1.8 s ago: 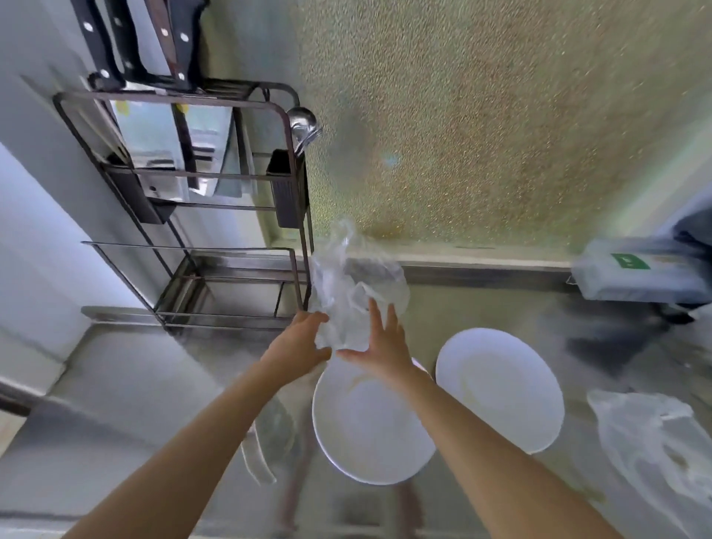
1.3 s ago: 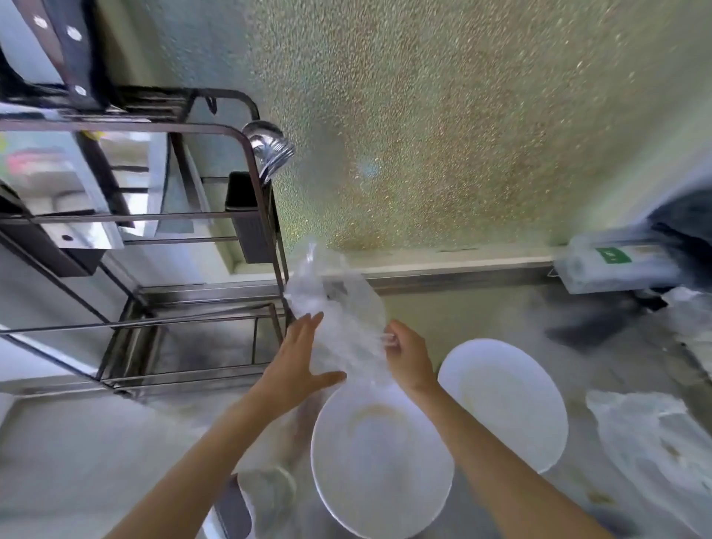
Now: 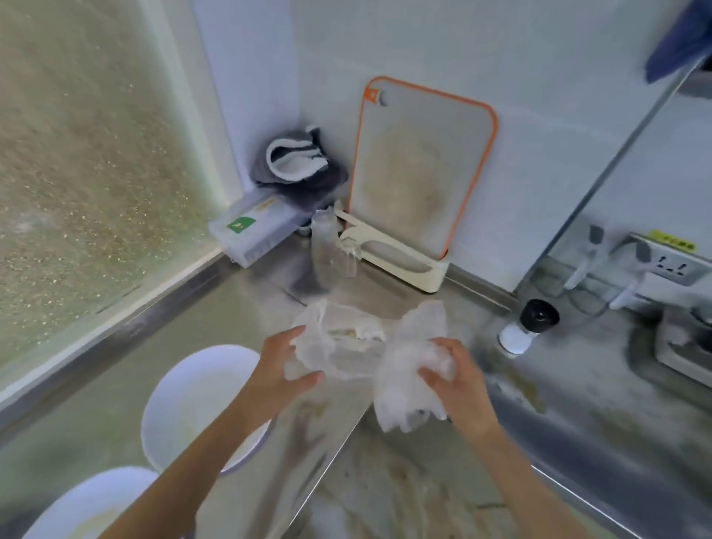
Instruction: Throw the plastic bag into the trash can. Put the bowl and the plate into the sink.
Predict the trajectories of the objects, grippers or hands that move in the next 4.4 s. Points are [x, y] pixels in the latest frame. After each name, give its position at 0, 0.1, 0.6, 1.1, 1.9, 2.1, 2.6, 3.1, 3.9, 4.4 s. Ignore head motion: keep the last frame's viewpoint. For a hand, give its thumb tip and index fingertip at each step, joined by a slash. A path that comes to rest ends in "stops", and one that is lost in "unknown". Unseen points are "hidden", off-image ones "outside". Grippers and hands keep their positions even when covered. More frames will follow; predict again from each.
crumpled clear plastic bag: [412, 372] [459, 353] [437, 355] [439, 360] outside outside hidden hidden outside hidden
long translucent plastic bag: [343, 339] [343, 339] [343, 339] [378, 363] outside outside hidden hidden outside hidden
left hand: [327, 376]/[308, 327] [336, 359]/[309, 309] [366, 345]/[340, 307] [394, 384]/[404, 338] outside outside unknown
right hand: [418, 364]/[427, 339] [464, 348]/[476, 328] [428, 360]/[425, 341] [431, 370]/[429, 347] outside outside unknown

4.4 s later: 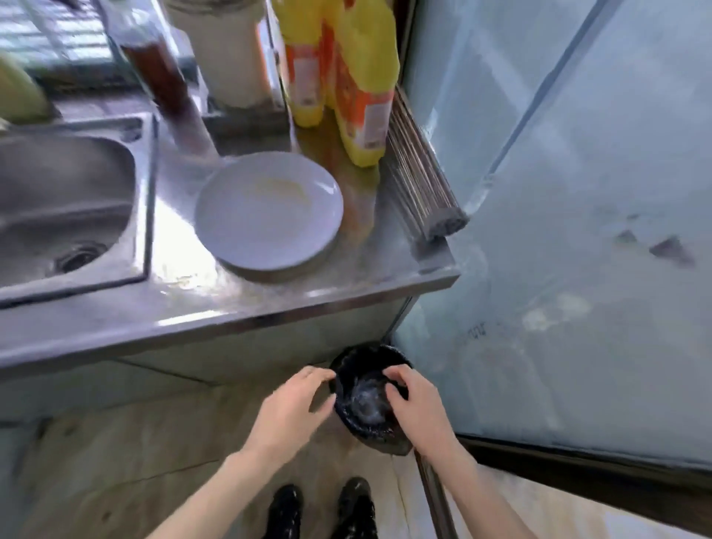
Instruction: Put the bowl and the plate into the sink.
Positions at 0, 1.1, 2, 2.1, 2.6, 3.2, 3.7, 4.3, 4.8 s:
white plate with a small stain: [268, 210] [248, 209] [75, 245] [84, 255] [76, 263] [46, 251] stops
left hand: [335, 392]/[339, 370] [167, 217]/[160, 198] outside outside outside outside outside outside outside
right hand: [388, 387]/[380, 375] [276, 224]/[279, 211] [102, 245]/[102, 233] [109, 254]/[109, 241] [102, 262]/[106, 260] outside outside outside outside

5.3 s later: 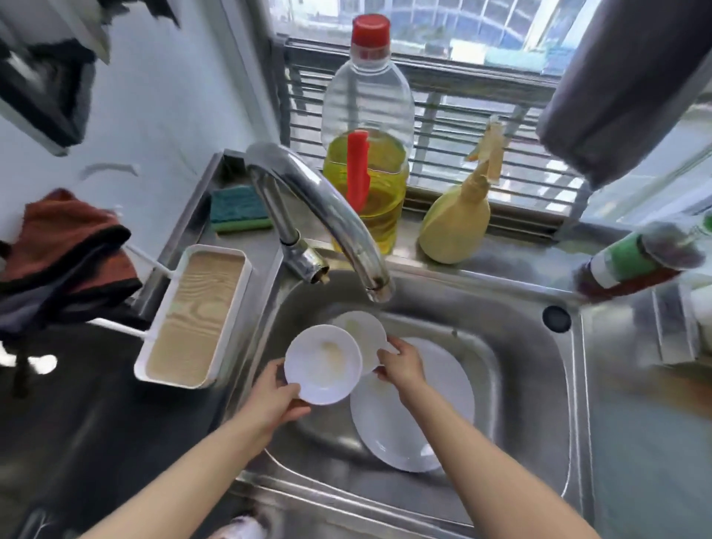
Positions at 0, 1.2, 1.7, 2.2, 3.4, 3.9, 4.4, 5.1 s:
small white bowl with a stain: [323, 363] [347, 334] stops
left hand: [298, 388]/[295, 361] [293, 392]/[301, 385] [247, 481]/[232, 423] outside/[131, 501] unknown
right hand: [380, 352]/[380, 335] [377, 343]/[367, 345] [375, 394]/[373, 387] [287, 502]/[263, 514] unknown

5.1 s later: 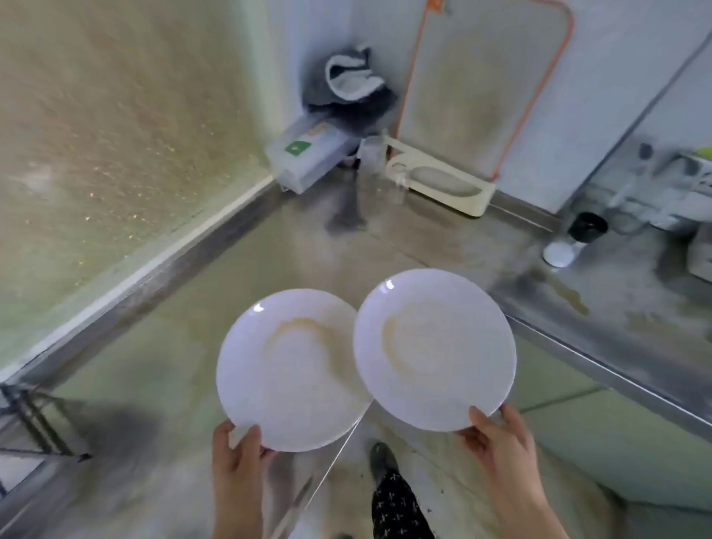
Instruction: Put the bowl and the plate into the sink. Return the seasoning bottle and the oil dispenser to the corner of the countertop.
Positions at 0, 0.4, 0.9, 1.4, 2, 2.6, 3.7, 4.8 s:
large white plate with a ring stain: [296, 370] [525, 438] outside outside outside outside outside outside
white plate with a curved stain: [434, 349] outside outside hidden hidden outside outside outside
left hand: [256, 425]/[246, 413] [470, 470]/[467, 447] outside outside outside outside outside outside
right hand: [467, 414]/[469, 394] outside outside unknown

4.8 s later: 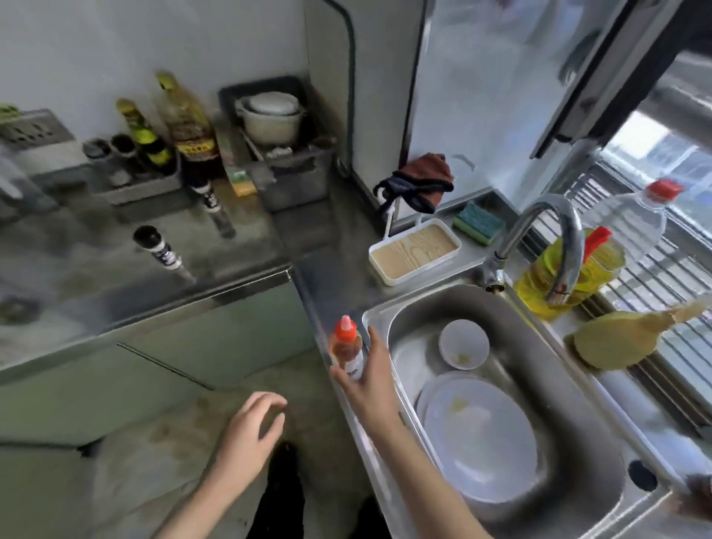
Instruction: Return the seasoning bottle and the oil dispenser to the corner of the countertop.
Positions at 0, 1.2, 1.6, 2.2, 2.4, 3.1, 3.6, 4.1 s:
sauce bottle with a red nozzle: [347, 349] [200, 235] [140, 188] [153, 150] [156, 153] stops
spice jar with a black cap: [158, 248] [150, 239] [75, 196] [88, 186] [91, 187] [122, 169] [131, 163] [132, 163]
left hand: [284, 418]/[287, 409] [162, 238]/[149, 226] [87, 193]/[67, 180] [94, 181]/[79, 170] [95, 181]/[82, 169] [126, 164]/[112, 154] [134, 159]/[122, 148] [120, 177]/[111, 164]
right hand: [330, 368]/[366, 326] [185, 244]/[194, 226] [126, 193]/[139, 178] [137, 152]/[153, 143] [148, 161]/[159, 145] [169, 206]/[161, 184] [175, 211]/[162, 186] [158, 202]/[149, 172]

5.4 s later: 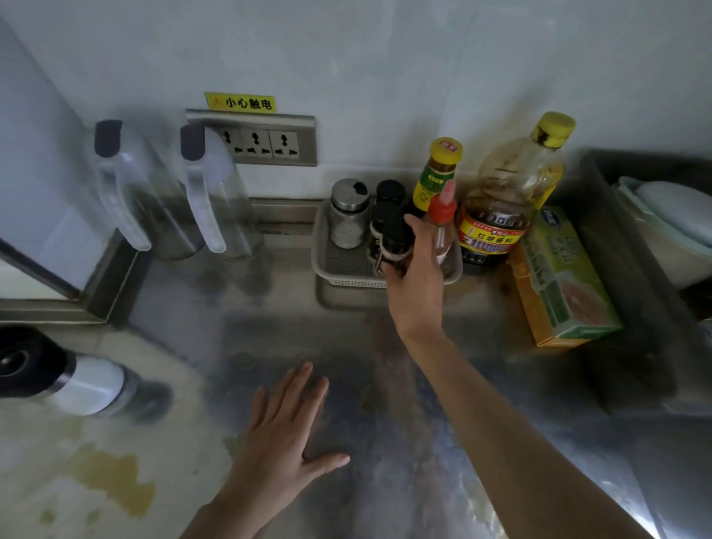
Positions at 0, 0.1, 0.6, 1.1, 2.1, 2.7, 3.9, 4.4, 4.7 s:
white grinder with a black top: [61, 373] [61, 373] [61, 373] [61, 373] [53, 367] [73, 374] [342, 230] [335, 227] [335, 227]
left hand: [349, 441]/[321, 384] [349, 441]/[321, 385] [346, 435]/[319, 387] [193, 501]/[199, 463] [2, 535]/outside [47, 445]/[63, 372] [264, 419]/[235, 350] [261, 423]/[237, 355] [206, 435]/[206, 405]
right hand: [385, 265]/[405, 214] [383, 268]/[400, 220] [397, 264]/[407, 207] [339, 385]/[324, 352] outside/[45, 338] [32, 395]/[62, 323] [326, 241]/[359, 211] [347, 272]/[348, 231] [347, 274]/[349, 220]

